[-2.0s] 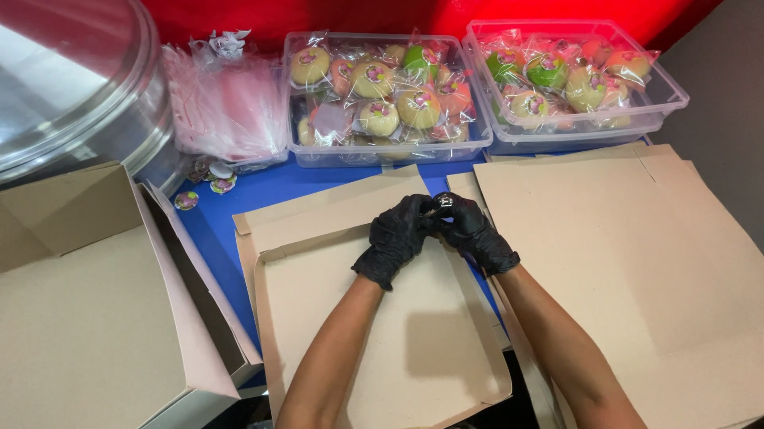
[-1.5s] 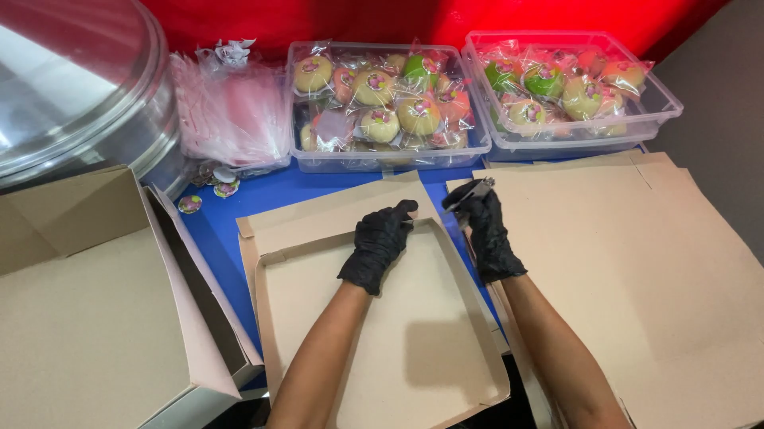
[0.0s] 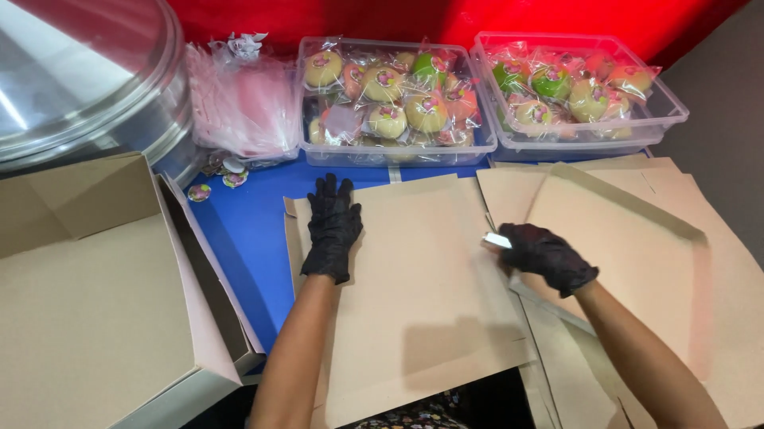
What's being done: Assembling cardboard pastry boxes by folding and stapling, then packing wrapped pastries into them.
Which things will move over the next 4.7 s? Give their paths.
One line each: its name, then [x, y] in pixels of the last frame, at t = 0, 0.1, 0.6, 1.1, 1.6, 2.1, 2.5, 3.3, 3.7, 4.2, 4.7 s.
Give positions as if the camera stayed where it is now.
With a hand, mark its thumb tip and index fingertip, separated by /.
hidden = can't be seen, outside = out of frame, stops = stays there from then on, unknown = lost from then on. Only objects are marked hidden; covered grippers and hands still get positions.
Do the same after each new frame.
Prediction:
folded cardboard box tray: [621, 265] [647, 270] [665, 273] stops
cardboard box blank with fold-up flaps: [408, 292] [408, 290] [405, 298] [406, 304] [410, 309] [406, 313] [409, 301] [403, 293] [372, 318] [372, 322] [367, 318]
small red and silver stapler: [498, 241] [527, 243] [407, 193] [411, 199] [403, 208] [401, 209] [420, 186] [475, 200] [456, 183] [436, 197] [432, 202]
left hand: [354, 207]/[345, 180] [335, 204]/[329, 175] [306, 202]/[293, 189] [324, 203]/[321, 185] [317, 211]/[303, 210] [307, 234]/[299, 214] [310, 210]/[312, 197] [406, 133]/[398, 133] [410, 196]/[420, 181] [410, 208]/[409, 193] [415, 208]/[416, 198]
right hand: [493, 257]/[497, 234] [520, 258]/[525, 230] [404, 204]/[401, 173] [401, 201]/[416, 188] [409, 222]/[410, 196] [407, 223]/[404, 200] [406, 194]/[418, 180] [475, 221]/[476, 203] [440, 207]/[442, 196] [417, 202]/[428, 197] [421, 209]/[431, 199]

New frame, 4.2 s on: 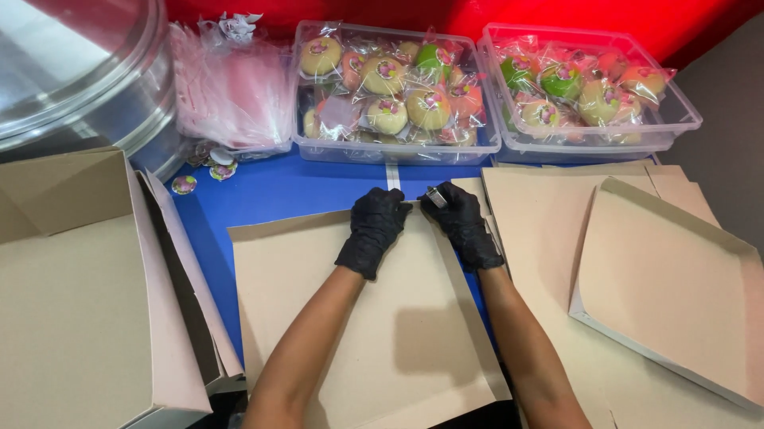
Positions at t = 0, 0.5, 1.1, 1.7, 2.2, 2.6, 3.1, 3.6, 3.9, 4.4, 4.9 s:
cardboard box blank with fold-up flaps: [364, 324] [359, 320] [358, 319] [357, 317] [359, 318] [358, 318] [358, 319] [363, 320] [362, 321] [360, 319] [394, 281]
small red and silver stapler: [436, 198] [431, 203] [490, 203] [457, 192] [440, 201] [441, 201] [439, 202] [445, 201] [445, 201] [446, 202] [515, 181]
left hand: [408, 207]/[408, 192] [413, 208]/[415, 198] [409, 211]/[415, 202] [407, 211]/[415, 193] [407, 208]/[413, 177] [407, 208]/[413, 177] [408, 213]/[414, 183] [422, 220]/[424, 197] [426, 217]/[426, 199] [428, 220]/[425, 195] [404, 127]/[415, 99]
right hand: [415, 202]/[427, 197] [419, 210]/[430, 200] [488, 178]/[464, 178] [440, 195]/[445, 173] [416, 217]/[423, 193] [414, 217]/[419, 197] [414, 217]/[419, 209] [417, 214]/[424, 205] [420, 213]/[426, 204] [420, 211]/[427, 198] [480, 167]/[494, 161]

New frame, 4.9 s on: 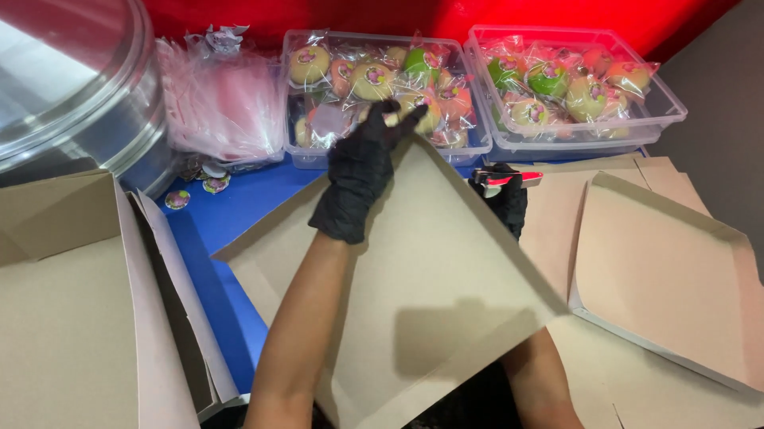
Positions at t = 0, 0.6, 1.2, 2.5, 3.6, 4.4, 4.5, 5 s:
cardboard box blank with fold-up flaps: [392, 286] [369, 309] [355, 321] [354, 270] [422, 311] [421, 315] [422, 314] [416, 309]
small red and silver stapler: [506, 180] [465, 184] [448, 193] [483, 171] [417, 229] [357, 263] [351, 266] [346, 251]
left hand: [393, 132]/[403, 104] [372, 189]/[374, 164] [418, 195]/[417, 174] [339, 106]/[334, 98] [337, 208]/[334, 206] [336, 207]/[333, 211] [337, 208]/[333, 211] [323, 208]/[330, 198]
right hand: [472, 167]/[485, 161] [431, 199]/[444, 194] [413, 213]/[425, 207] [456, 201]/[466, 186] [429, 230]/[425, 215] [371, 255]/[358, 235] [362, 263]/[356, 246] [330, 224]/[349, 242]

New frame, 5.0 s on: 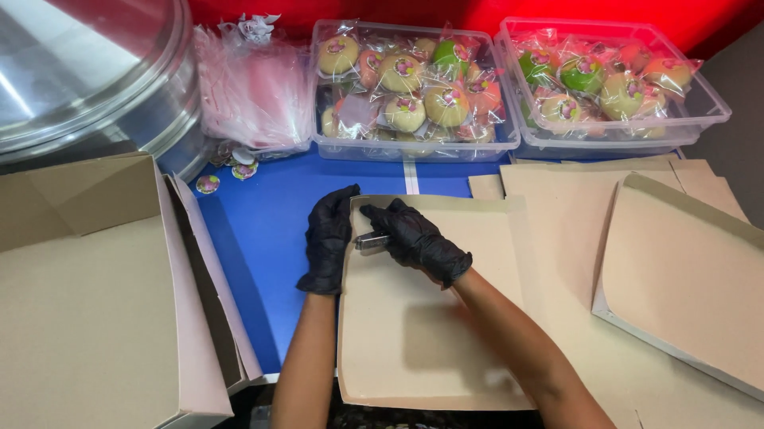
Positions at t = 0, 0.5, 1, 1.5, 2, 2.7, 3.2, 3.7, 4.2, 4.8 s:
small red and silver stapler: [372, 242] [383, 223] [394, 223] [425, 195] [408, 188] [393, 184] [379, 184] [381, 183] [378, 185] [395, 182]
left hand: [350, 198]/[357, 189] [349, 196]/[355, 185] [350, 191]/[352, 185] [354, 191]/[354, 187] [352, 192]/[341, 178] [353, 192]/[345, 183] [354, 193]/[347, 185] [361, 205]/[344, 172] [376, 207]/[369, 187] [353, 205]/[357, 186]
right hand: [359, 214]/[375, 233] [369, 252]/[368, 244] [386, 238]/[376, 237] [403, 199]/[403, 193] [408, 184]/[395, 178] [366, 201]/[377, 192] [354, 200]/[363, 196] [356, 198]/[367, 200] [354, 197]/[365, 201] [369, 190]/[376, 193]

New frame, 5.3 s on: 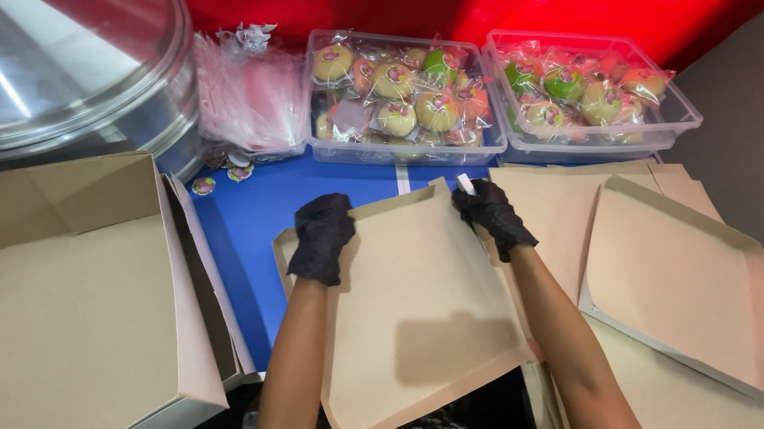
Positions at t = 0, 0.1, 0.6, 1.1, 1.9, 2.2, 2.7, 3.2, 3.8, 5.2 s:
cardboard box blank with fold-up flaps: [406, 304] [400, 305] [384, 319] [383, 325] [379, 323] [380, 324] [378, 325] [381, 326] [377, 326] [418, 302]
small red and silver stapler: [466, 185] [463, 186] [456, 190] [433, 207] [474, 195] [461, 189] [446, 196] [436, 198] [438, 200] [470, 193]
left hand: [358, 199]/[362, 200] [380, 190]/[383, 190] [408, 190]/[407, 189] [420, 198]/[416, 195] [410, 207]/[413, 199] [413, 210]/[417, 193] [409, 212]/[413, 200] [408, 215]/[409, 207] [428, 222]/[423, 193] [335, 203]/[328, 186]
right hand: [448, 194]/[466, 185] [440, 201]/[455, 190] [432, 206]/[437, 189] [425, 215]/[427, 196] [477, 177]/[455, 180] [466, 176]/[444, 183] [428, 207]/[431, 197] [413, 216]/[423, 208] [416, 215]/[425, 207] [447, 199]/[454, 192]

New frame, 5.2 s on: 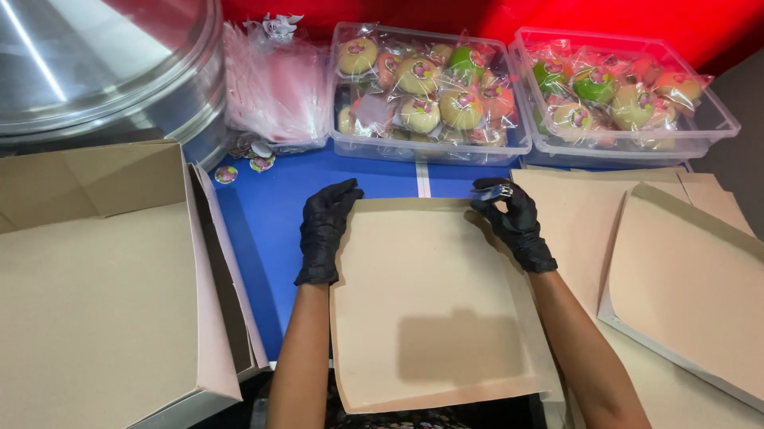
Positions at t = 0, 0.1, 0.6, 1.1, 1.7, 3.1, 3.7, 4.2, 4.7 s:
cardboard box blank with fold-up flaps: [436, 300] [435, 299] [436, 303] [431, 307] [445, 292] [421, 225] [453, 265] [451, 280] [456, 280]
small red and silver stapler: [494, 193] [499, 186] [366, 203] [355, 201] [363, 180] [550, 141] [525, 188] [519, 177] [377, 198]
left hand: [356, 197]/[350, 180] [353, 196]/[343, 177] [343, 193]/[325, 175] [333, 191]/[333, 192] [345, 174]/[343, 176] [311, 111]/[308, 113] [361, 165]/[361, 167] [361, 179]/[359, 183] [359, 178]/[361, 182]
right hand: [470, 198]/[477, 191] [468, 185]/[480, 180] [354, 216]/[359, 188] [349, 209]/[354, 193] [359, 185]/[363, 167] [523, 158]/[541, 148] [516, 204]/[525, 189] [501, 189]/[513, 178] [375, 223]/[369, 196]

